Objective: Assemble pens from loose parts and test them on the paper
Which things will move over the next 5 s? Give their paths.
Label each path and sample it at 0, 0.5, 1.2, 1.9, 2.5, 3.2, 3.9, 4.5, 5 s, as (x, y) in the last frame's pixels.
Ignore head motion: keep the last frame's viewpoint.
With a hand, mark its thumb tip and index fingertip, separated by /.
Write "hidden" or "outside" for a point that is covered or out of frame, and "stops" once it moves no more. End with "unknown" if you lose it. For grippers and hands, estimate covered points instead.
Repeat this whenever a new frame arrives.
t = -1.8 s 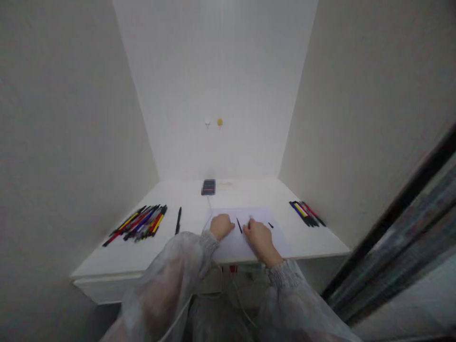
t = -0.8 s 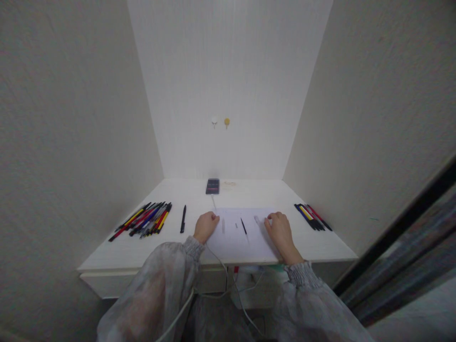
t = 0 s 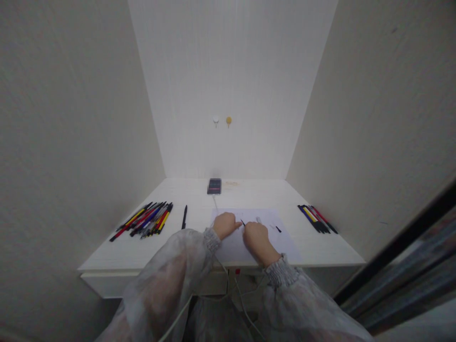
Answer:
black ink refill: (244, 224) (252, 215) (233, 221) (233, 221) (234, 221) (242, 210) (235, 221) stops
small metal spring: (235, 223) (231, 217) (226, 207) (228, 210) (231, 212) (244, 200) (231, 212) (229, 213) hidden
clear front pen barrel: (225, 226) (225, 226) (225, 226) (225, 226) (225, 226) (224, 215) (224, 205) (223, 206) (230, 214)
left hand: (241, 224)/(234, 226) (239, 220)/(237, 224) (223, 203)/(225, 205) (228, 207)/(229, 209) (231, 212)/(233, 212) (229, 224)/(221, 226) (221, 202)/(225, 206) (224, 204)/(224, 205) (233, 214)/(231, 215)
right hand: (248, 229)/(248, 231) (250, 224)/(251, 223) (235, 227)/(236, 228) (236, 227)/(236, 228) (234, 229)/(237, 228) (242, 218)/(244, 219) (236, 229)/(238, 230) (237, 226)/(238, 228) (238, 224)/(243, 223)

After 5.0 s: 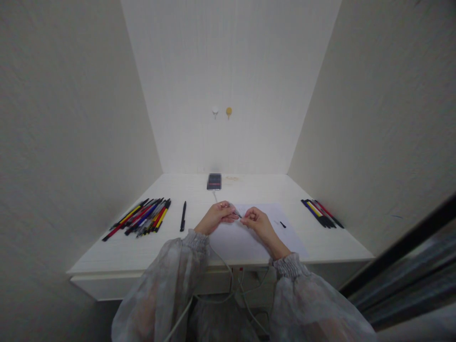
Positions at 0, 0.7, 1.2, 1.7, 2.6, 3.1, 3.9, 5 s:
black ink refill: (240, 217) (240, 220) (241, 220) (238, 214) (233, 203) (227, 204) (226, 208) (221, 206)
black pen plunger: (283, 224) (283, 224) (283, 224) (283, 224) (282, 222) (284, 217) hidden (237, 209)
small white pen cam: (275, 222) (275, 222) (275, 222) (275, 222) (275, 222) (275, 222) hidden (234, 209)
left hand: (235, 209)/(233, 210) (234, 214)/(233, 214) (233, 219)/(231, 216) (238, 226)/(243, 221) (235, 211)/(234, 201) (232, 208)/(236, 205) (237, 210)/(238, 212) (234, 208)/(231, 210)
right hand: (241, 220)/(246, 218) (237, 223)/(238, 224) (238, 219)/(239, 219) (240, 218)/(240, 217) (284, 224)/(285, 224) (287, 219)/(284, 217) (281, 221)/(280, 223) (236, 212)/(235, 212)

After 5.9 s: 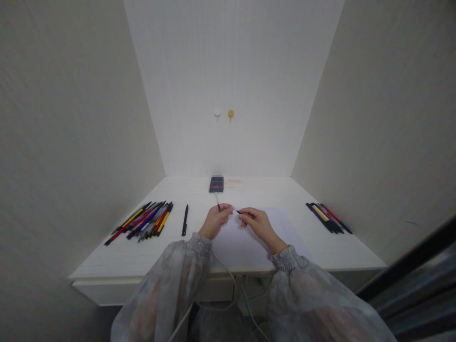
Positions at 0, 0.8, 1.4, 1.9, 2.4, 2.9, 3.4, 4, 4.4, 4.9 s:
black pen plunger: (239, 212) (240, 212) (240, 213) (241, 212) (241, 214) (241, 214) (242, 213) (241, 215) (268, 221) hidden
right hand: (240, 216)/(238, 213) (240, 217)/(239, 213) (240, 217)/(239, 213) (241, 215)/(239, 213) (240, 217)/(243, 216) (240, 217)/(244, 214) (240, 216)/(241, 214) (242, 216)/(240, 215) (267, 222)/(267, 222) (270, 226)/(268, 228)

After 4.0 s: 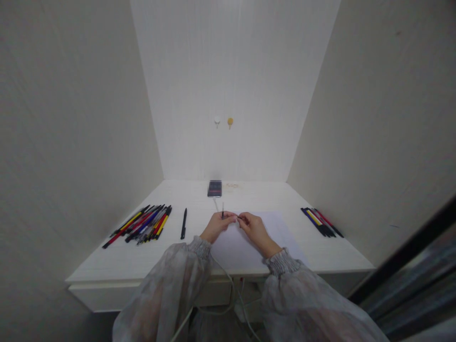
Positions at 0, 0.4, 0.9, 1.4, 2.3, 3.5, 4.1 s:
clear rear pen barrel: hidden (260, 228) (262, 226) (263, 226) (242, 213) (243, 216) (242, 221)
black pen plunger: (239, 219) (264, 225) hidden hidden (251, 212) (251, 217) (240, 223)
left hand: (237, 217)/(237, 217) (236, 215)/(237, 216) (237, 214)/(238, 217) (237, 215)/(238, 218) (230, 208)/(232, 213) (234, 214)/(237, 214) (241, 225)/(242, 224)
right hand: (240, 220)/(238, 219) (264, 226)/(263, 226) (266, 229)/(265, 232) (268, 229)/(265, 231) (252, 215)/(252, 214) (256, 219)/(252, 217) (248, 220)/(246, 216)

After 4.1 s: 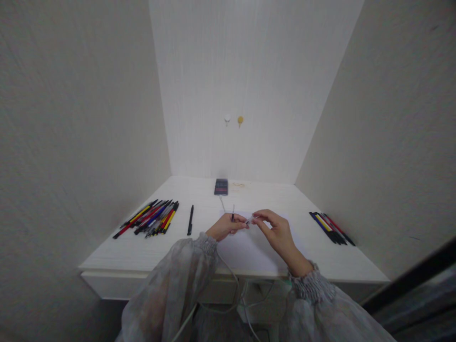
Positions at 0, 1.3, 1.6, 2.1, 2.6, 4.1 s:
black ink refill: (232, 217) (232, 214) (234, 215) (240, 211) (262, 209) (253, 217)
clear rear pen barrel: (249, 221) hidden hidden hidden (241, 206) (239, 212)
black pen plunger: (247, 223) hidden hidden hidden hidden (231, 210)
left hand: (247, 225)/(249, 225) (245, 223)/(246, 222) (245, 224)/(247, 223) (247, 226)/(245, 223) (240, 211)/(240, 207) (239, 214)/(238, 207)
right hand: (256, 221)/(254, 216) (240, 216)/(238, 212) (234, 218)/(234, 217) (239, 212)/(241, 215) (261, 212)/(260, 213) (257, 221)/(253, 217)

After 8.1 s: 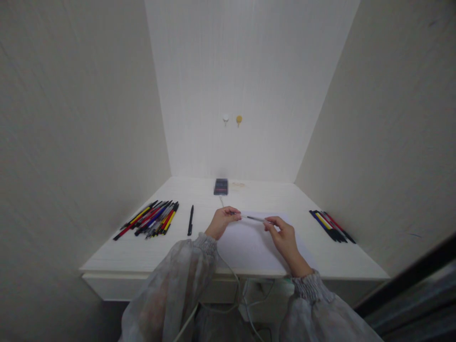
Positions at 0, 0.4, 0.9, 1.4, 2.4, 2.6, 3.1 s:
clear rear pen barrel: (237, 215) (237, 215) (238, 214) (242, 216) (290, 211) stops
black pen plunger: (231, 213) (231, 214) hidden hidden (298, 208) stops
left hand: (242, 217)/(240, 213) (241, 218)/(240, 213) (242, 218)/(238, 209) (243, 219)/(240, 215) (241, 214)/(238, 217) (239, 214)/(237, 217) (229, 216)/(230, 218)
right hand: (266, 223)/(265, 221) (266, 224)/(266, 227) (265, 221)/(265, 221) (250, 224)/(241, 215) (304, 203)/(294, 213) (299, 202)/(293, 213) (299, 204)/(292, 213)

